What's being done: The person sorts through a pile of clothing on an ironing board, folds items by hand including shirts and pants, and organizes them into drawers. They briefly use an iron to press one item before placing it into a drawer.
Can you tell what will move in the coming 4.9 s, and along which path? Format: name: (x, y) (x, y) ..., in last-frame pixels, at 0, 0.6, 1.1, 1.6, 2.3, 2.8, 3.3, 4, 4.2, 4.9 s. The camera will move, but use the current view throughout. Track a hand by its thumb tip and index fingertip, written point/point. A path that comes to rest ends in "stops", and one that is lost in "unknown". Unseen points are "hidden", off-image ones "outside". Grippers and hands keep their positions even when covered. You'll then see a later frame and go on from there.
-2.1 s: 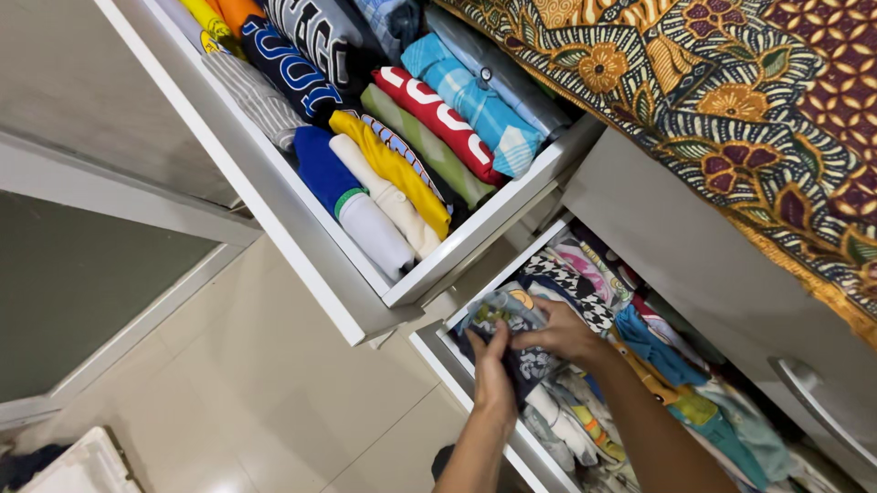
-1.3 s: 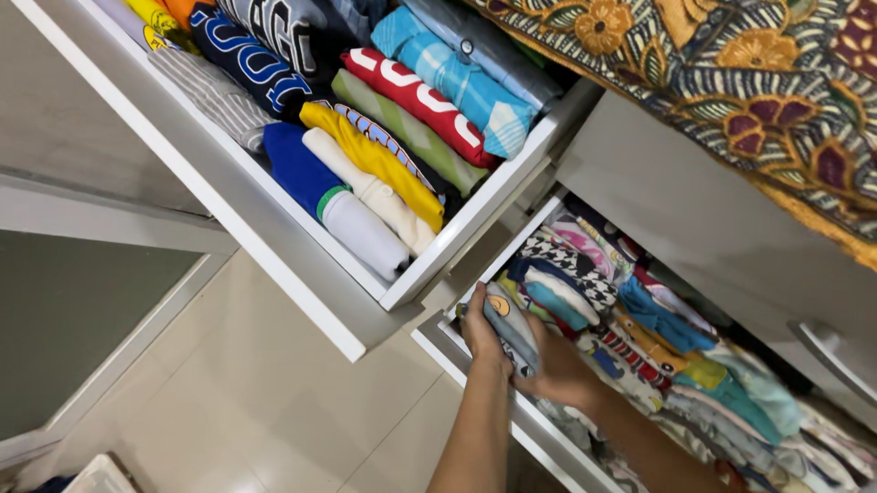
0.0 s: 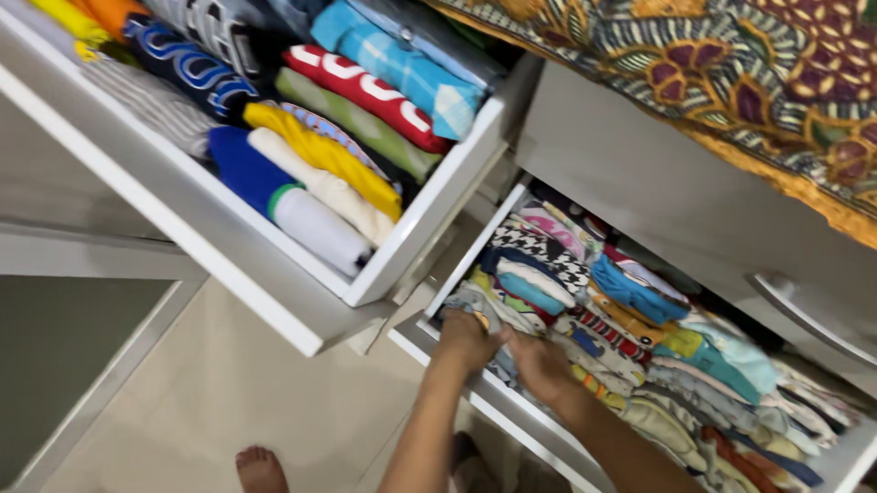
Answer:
folded grey-blue printed clothes: (499, 353) (502, 358) (503, 368) (478, 358) (491, 343) (489, 345) (470, 358) (470, 358) (470, 358) hidden
left hand: (506, 333)/(464, 316) (491, 336)/(496, 315) (487, 349)/(496, 338) (480, 336)/(484, 320) (475, 336)/(489, 319) (477, 348)/(490, 304) (495, 412)/(499, 320) (414, 451)/(439, 403) (437, 481)/(470, 422) (582, 36)/outside
right hand: (519, 351)/(505, 328) (525, 361)/(508, 319) (510, 341)/(503, 310) (496, 323)/(500, 292) (491, 298)/(506, 281) (499, 343)/(504, 325) (505, 323)/(511, 296) (531, 462)/(537, 456) (548, 446)/(554, 428) (819, 31)/outside

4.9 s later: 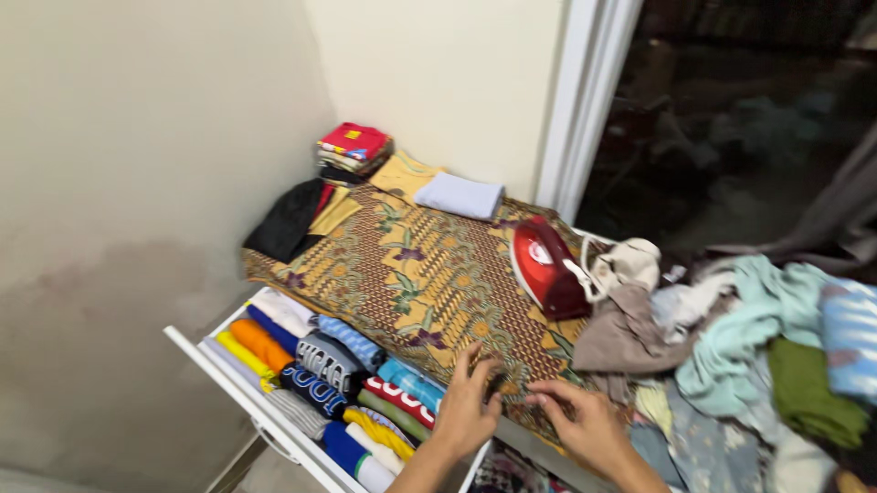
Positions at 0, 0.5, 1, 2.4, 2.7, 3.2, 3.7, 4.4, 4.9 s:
folded red cartoon-print shirt: (354, 140) (354, 140) (354, 140) (364, 142) (362, 140) (369, 137) (401, 198) (404, 208) (404, 208)
folded black lettered shirt: (343, 173) (343, 173) (343, 173) (343, 173) (343, 173) (343, 173) (343, 173) (347, 164) (363, 160)
stack of folded clothes with cream top: (348, 160) (348, 160) (348, 160) (354, 159) (351, 160) (360, 152) (389, 223) (399, 230) (399, 230)
left hand: (496, 400)/(498, 362) (411, 317)/(406, 288) (351, 238)/(346, 215) (339, 212)/(331, 192) (340, 213)/(333, 193) stops
right hand: (539, 399)/(532, 386) (454, 322)/(448, 312) (388, 242)/(384, 230) (357, 170)/(372, 145) (359, 178)/(366, 142) (365, 164)/(372, 139) (407, 221)/(402, 194) (348, 187)/(353, 172) (360, 162)/(374, 160)

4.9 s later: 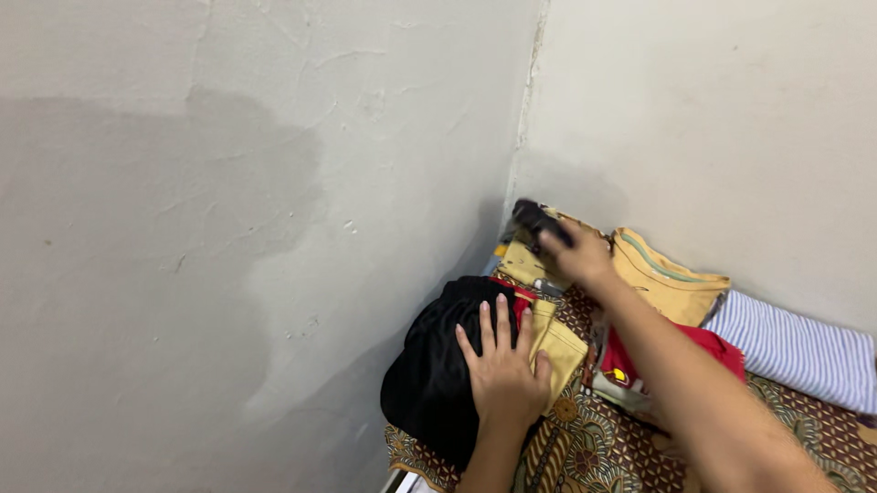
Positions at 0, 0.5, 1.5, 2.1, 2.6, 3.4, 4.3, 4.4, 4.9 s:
folded red cartoon-print shirt: (671, 356) (671, 356) (661, 388) (765, 353) outside hidden outside outside outside
folded black lettered shirt: (543, 226) (753, 303) (691, 354) (802, 348) outside outside outside outside outside
left hand: (541, 354)/(524, 309) (548, 361)/(534, 315) (623, 391)/(624, 375) (693, 431)/(673, 393) outside unknown
right hand: (544, 233)/(556, 223) (812, 299)/(769, 293) (653, 419)/(689, 358) (786, 387)/(786, 368) outside unknown

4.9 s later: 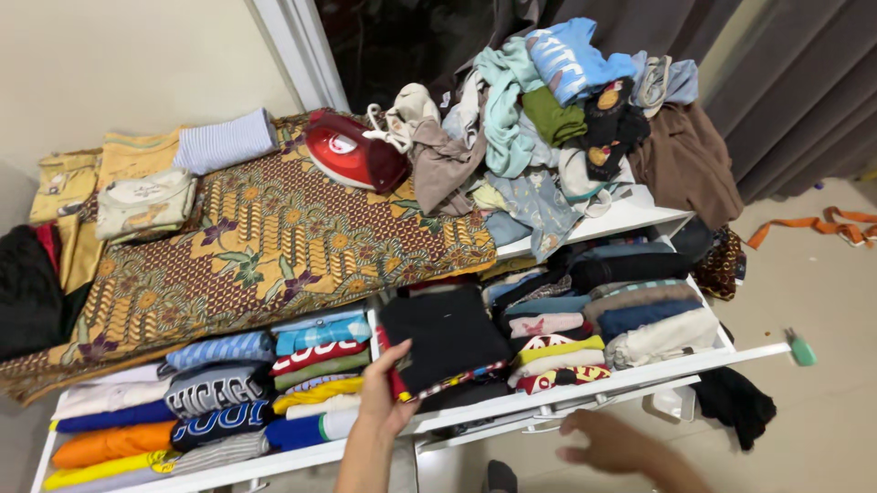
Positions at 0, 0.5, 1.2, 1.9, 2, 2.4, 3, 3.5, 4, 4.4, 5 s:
folded red cartoon-print shirt: (403, 378) (509, 318) (653, 309) (671, 309) (672, 309) (675, 310) (680, 305) (680, 307) (684, 307) (682, 307) (675, 307)
folded black lettered shirt: (441, 336) (529, 302) (702, 303) (727, 308) (728, 309) (733, 311) (741, 310) (742, 312) (746, 312) (744, 312) (733, 308)
left hand: (406, 344)/(421, 331) (453, 322)/(477, 322) (557, 383)/(569, 353) (559, 331)/(577, 320) (545, 313)/(556, 297) (542, 311)/(534, 295) (494, 304)/(473, 281) (456, 313)/(443, 279) (480, 293)/(455, 268) (474, 298)/(456, 269) (473, 381)/(469, 316)
right hand: (562, 451)/(559, 423) (532, 348)/(532, 296) (659, 317)/(667, 293) (679, 312)/(689, 297) (680, 312)/(690, 299) (683, 312)/(693, 302) (692, 308)/(700, 293) (692, 309)/(698, 298) (694, 310)/(698, 301) (693, 310)/(699, 303) (681, 309)/(692, 293)

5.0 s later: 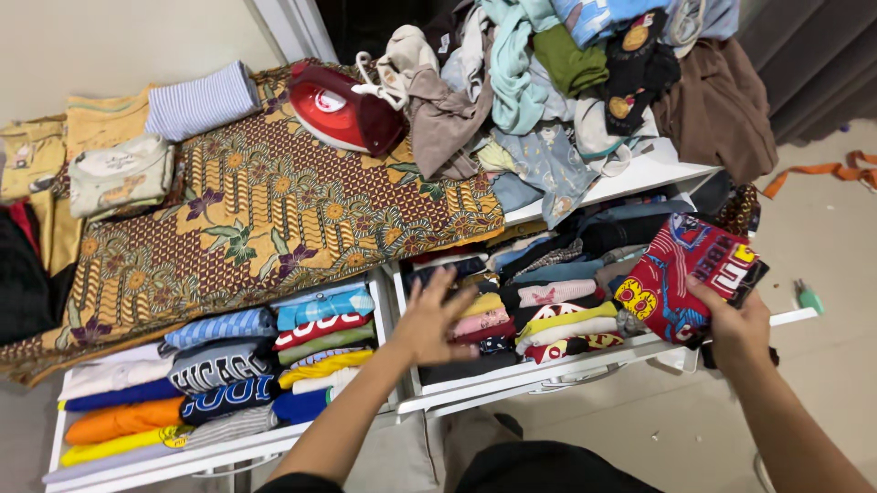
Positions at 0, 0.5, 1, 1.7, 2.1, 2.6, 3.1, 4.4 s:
folded red cartoon-print shirt: (685, 278) (541, 287) (520, 312) (455, 382) (453, 370) (435, 386) (436, 394) (453, 383)
folded black lettered shirt: (748, 281) (565, 270) (553, 288) (460, 361) (445, 345) (445, 349) (426, 366) (444, 363)
left hand: (472, 352)/(469, 286) (466, 378)/(481, 310) (460, 366)/(477, 298) (451, 348)/(471, 298) (445, 339)/(466, 306) (448, 312)/(472, 305) (453, 357)/(467, 301) (456, 350)/(467, 300)
right hand: (692, 281)/(705, 264) (575, 315)/(572, 269) (564, 337)/(547, 292) (483, 393)/(463, 352) (470, 382)/(464, 348) (470, 395)/(446, 358) (457, 398)/(432, 372) (490, 383)/(470, 353)

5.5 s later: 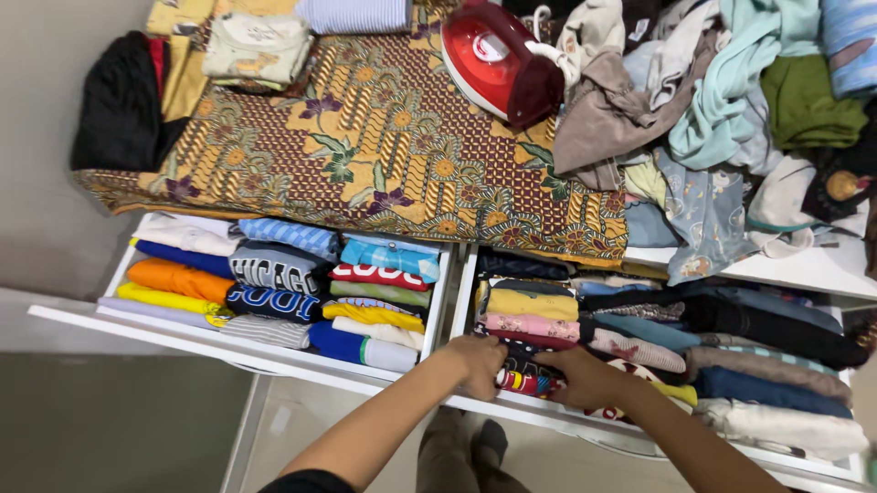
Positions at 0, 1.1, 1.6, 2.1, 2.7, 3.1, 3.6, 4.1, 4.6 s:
folded red cartoon-print shirt: (523, 379) (523, 360) hidden hidden hidden hidden hidden hidden hidden
stack of folded clothes with cream top: (258, 51) (258, 51) (258, 51) (258, 51) (242, 35) outside outside outside (419, 18)
folded yellow dinosaur-print shirt: outside outside outside outside outside outside (229, 5) outside (346, 56)
white drawer of bright folded shirts: (274, 294) (281, 276) (306, 257) (295, 261) stops
white drawer of mostly dark folded clothes: (665, 359) (662, 348) (629, 284) (427, 226) stops
left hand: (491, 390)/(499, 360) (479, 389)/(440, 314) (492, 282)/(473, 205) (283, 127)/(240, 102) (244, 118)/(213, 94) (240, 115)/(217, 93) (240, 113)/(223, 95) (250, 115)/(238, 98) (289, 91)/(304, 71)
right hand: (551, 398)/(534, 372) (563, 391)/(583, 347) (585, 274)/(619, 224) (371, 143)/(364, 114) (256, 62)/(254, 12) outside (264, 33)/outside outside (383, 71)/(382, 48)

